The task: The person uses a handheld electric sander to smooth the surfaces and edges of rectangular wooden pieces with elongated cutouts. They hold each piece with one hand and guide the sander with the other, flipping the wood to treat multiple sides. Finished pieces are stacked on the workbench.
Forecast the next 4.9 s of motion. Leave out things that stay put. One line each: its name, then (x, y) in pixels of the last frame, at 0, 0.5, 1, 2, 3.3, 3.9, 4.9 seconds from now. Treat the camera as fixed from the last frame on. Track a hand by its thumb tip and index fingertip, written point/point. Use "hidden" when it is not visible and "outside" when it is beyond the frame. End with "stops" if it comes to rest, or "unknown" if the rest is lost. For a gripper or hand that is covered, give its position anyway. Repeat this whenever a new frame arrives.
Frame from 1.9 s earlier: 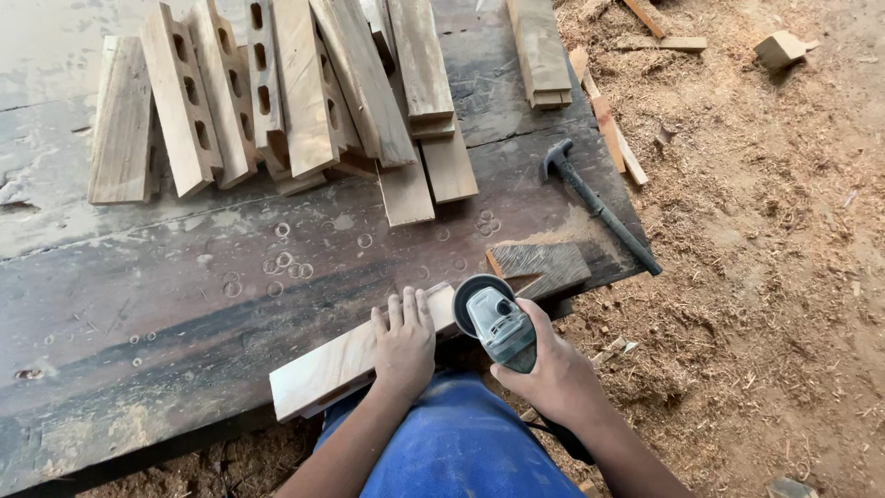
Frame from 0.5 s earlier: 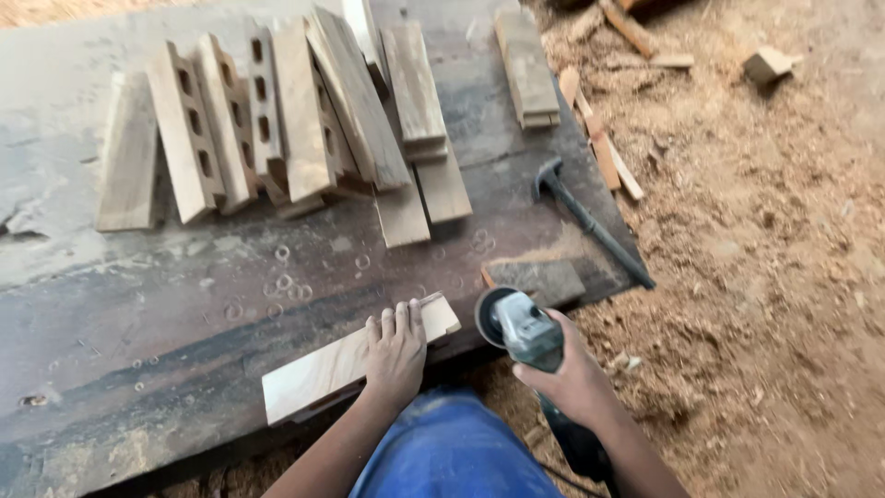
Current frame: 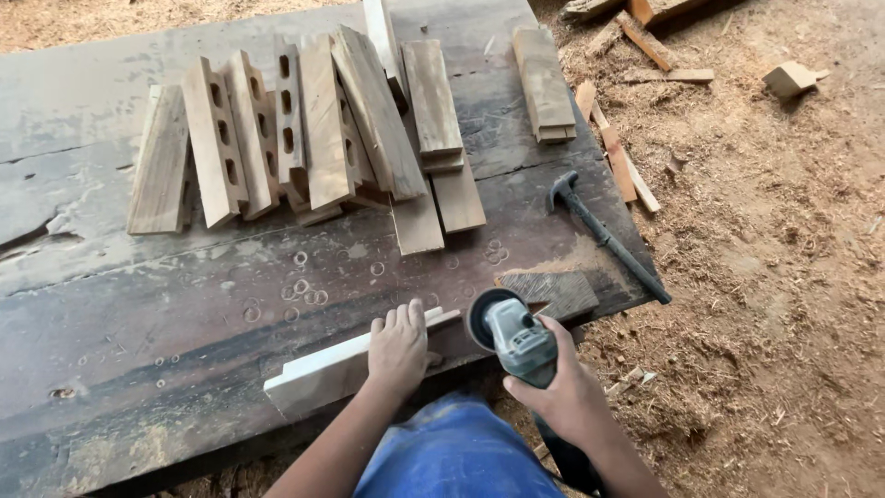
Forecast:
handheld electric sander: (527, 351) (503, 342) (499, 345) (502, 343) (541, 341) (513, 357) (508, 355)
slotted wooden piece with tenons: (359, 364) (357, 363) (357, 363) (358, 362) (368, 373) (374, 382) (374, 381)
right hand: (508, 385)/(546, 317) (486, 374)/(517, 302) (485, 376)/(514, 303) (489, 376)/(518, 303) (520, 376)/(559, 309) (498, 390)/(529, 318) (495, 390)/(526, 318)

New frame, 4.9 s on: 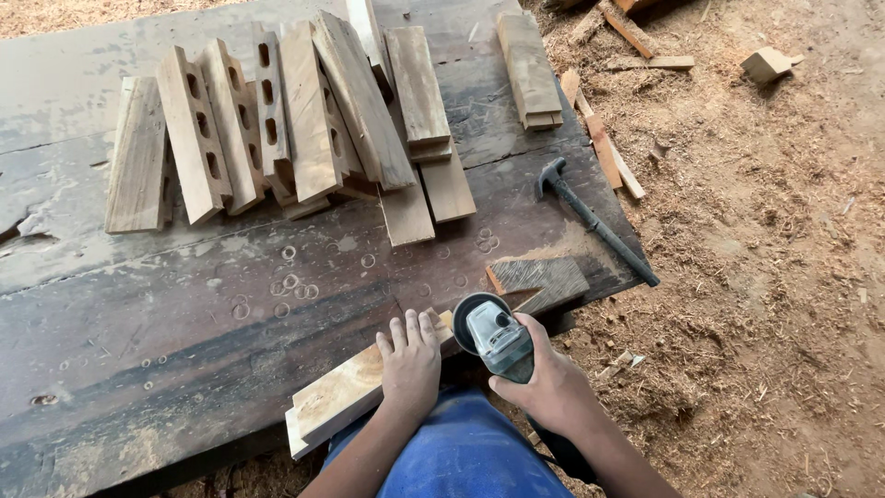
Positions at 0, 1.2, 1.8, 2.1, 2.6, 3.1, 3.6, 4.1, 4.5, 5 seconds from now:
handheld electric sander: (506, 350) (509, 349) (509, 349) (556, 346) (600, 372) (595, 373) (587, 375) (527, 369) (499, 345) (485, 336)
slotted wooden piece with tenons: (371, 380) (372, 381) (372, 382) (376, 383) (426, 397) (357, 371) (354, 358) (350, 369) (354, 379) (352, 380)
left hand: (426, 354)/(419, 312) (424, 354)/(419, 311) (423, 355)/(419, 313) (428, 370)/(415, 312) (451, 445)/(424, 344) (337, 345)/(293, 340) (399, 381)/(382, 341) (412, 376)/(404, 319) (415, 372)/(406, 325) (413, 367)/(406, 327)
right hand: (494, 386)/(523, 313) (498, 383)/(526, 310) (501, 384)/(524, 312) (538, 377)/(576, 313) (576, 387)/(618, 343) (572, 396)/(614, 350) (564, 398)/(609, 350) (509, 398)/(552, 333) (483, 378)/(517, 310) (471, 371)/(500, 299)

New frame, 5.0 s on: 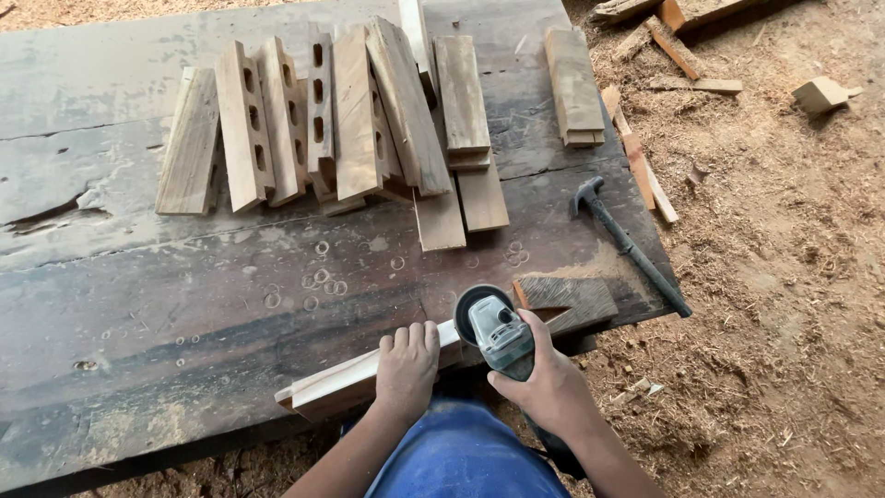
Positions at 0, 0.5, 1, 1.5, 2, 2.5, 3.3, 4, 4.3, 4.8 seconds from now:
handheld electric sander: (507, 344) (507, 344) (516, 346) (544, 351) (525, 354) (524, 354) (543, 354) (559, 371) (529, 363) (517, 357)
slotted wooden piece with tenons: (369, 375) (370, 375) (370, 374) (379, 381) (386, 386) (388, 384) (389, 382) (384, 366) (380, 370) (376, 367)
left hand: (430, 368)/(427, 327) (427, 370)/(427, 326) (432, 374)/(427, 326) (432, 366)/(434, 324) (440, 365)/(437, 326) (440, 367)/(437, 327) (441, 368)/(439, 328) (453, 378)/(436, 326) stops
right hand: (491, 378)/(526, 309) (491, 379)/(523, 308) (502, 378)/(534, 310) (526, 385)/(568, 318) (512, 392)/(543, 316) (513, 393)/(544, 315) (530, 392)/(563, 318) (539, 406)/(581, 338) (513, 395)/(552, 323) (503, 393)/(539, 319)

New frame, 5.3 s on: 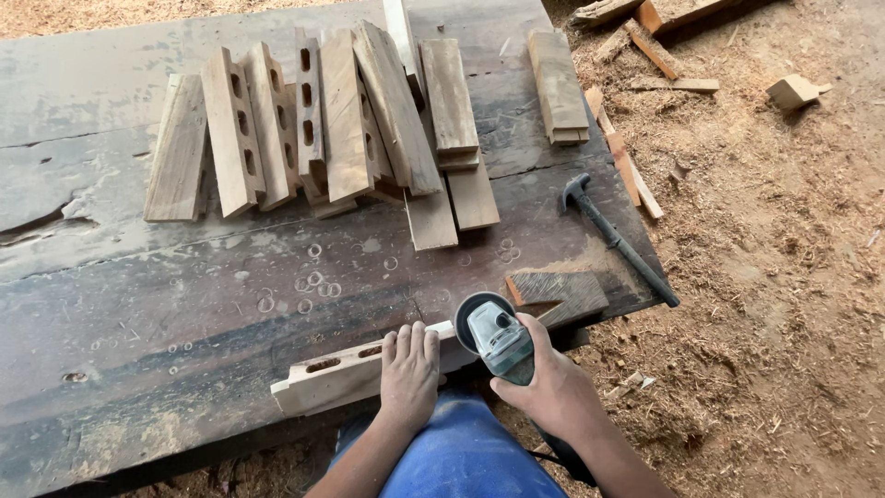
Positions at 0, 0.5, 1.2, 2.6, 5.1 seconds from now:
handheld electric sander: (506, 350) (509, 351) (543, 356) (521, 348) (598, 314)
slotted wooden piece with tenons: (366, 369) (367, 370) (375, 385) (377, 388) outside
rectangular wooden piece with tenons: (177, 148) (177, 148) (177, 148) (177, 148) (132, 171)
left hand: (439, 377)/(428, 330) (440, 373)/(429, 329) (427, 349)/(426, 317) (433, 356)/(426, 319) (230, 276)/(200, 267)
right hand: (495, 387)/(528, 311) (499, 389)/(531, 313) (525, 388)/(566, 320) (511, 383)/(536, 312) (547, 320)/(574, 313)

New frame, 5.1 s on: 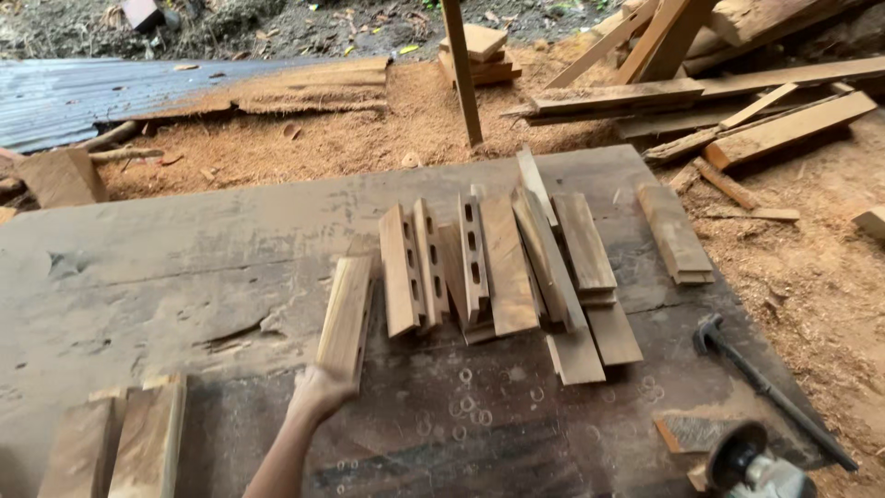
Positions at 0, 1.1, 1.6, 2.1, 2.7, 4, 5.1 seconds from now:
handheld electric sander: (761, 470) outside outside outside outside outside outside
rectangular wooden piece with tenons: (346, 321) outside outside outside (601, 472) (617, 479) (609, 466)
left hand: (358, 395)/(326, 382) outside/(550, 480) outside/(523, 489) outside/(523, 456) (519, 485)/(523, 447) outside/(531, 453) (515, 488)/(524, 446)
right hand: (704, 473)/(725, 462) outside outside outside/(737, 467) outside/(631, 458) outside/(746, 463) outside/(606, 468)

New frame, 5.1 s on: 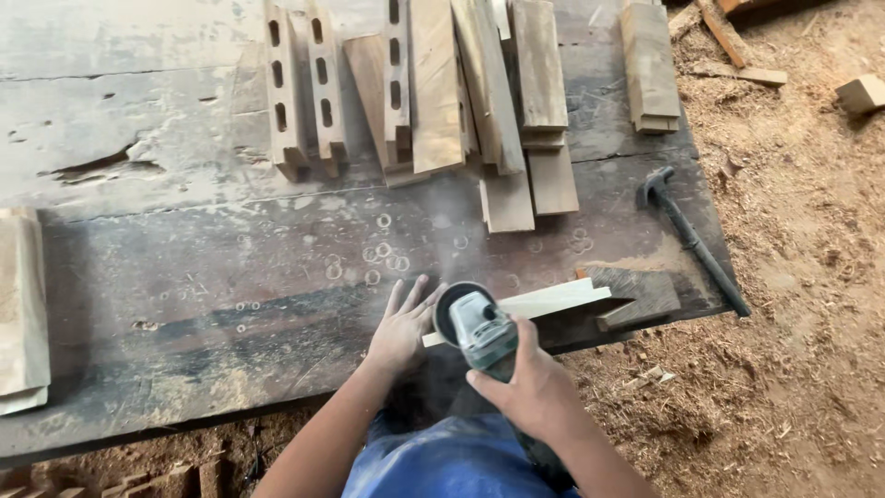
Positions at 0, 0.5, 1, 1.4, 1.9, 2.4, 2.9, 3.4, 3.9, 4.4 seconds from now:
handheld electric sander: (491, 346) (492, 345) (525, 357) (572, 349) (637, 357) (618, 348) (482, 359) (691, 352) (499, 378) (604, 355)
rectangular wooden piece with tenons: (519, 310) (520, 312) (516, 320) (504, 323) (503, 322) (493, 323) (505, 317) (506, 313) (512, 325) (503, 327)
right hand: (474, 378)/(519, 316) (474, 380)/(521, 316) (505, 390)/(548, 326) (549, 377)/(596, 325) (604, 365)/(660, 330) (582, 358)/(635, 323) (472, 391)/(512, 326) (649, 345)/(708, 324) (489, 419)/(518, 335) (586, 389)/(627, 329)

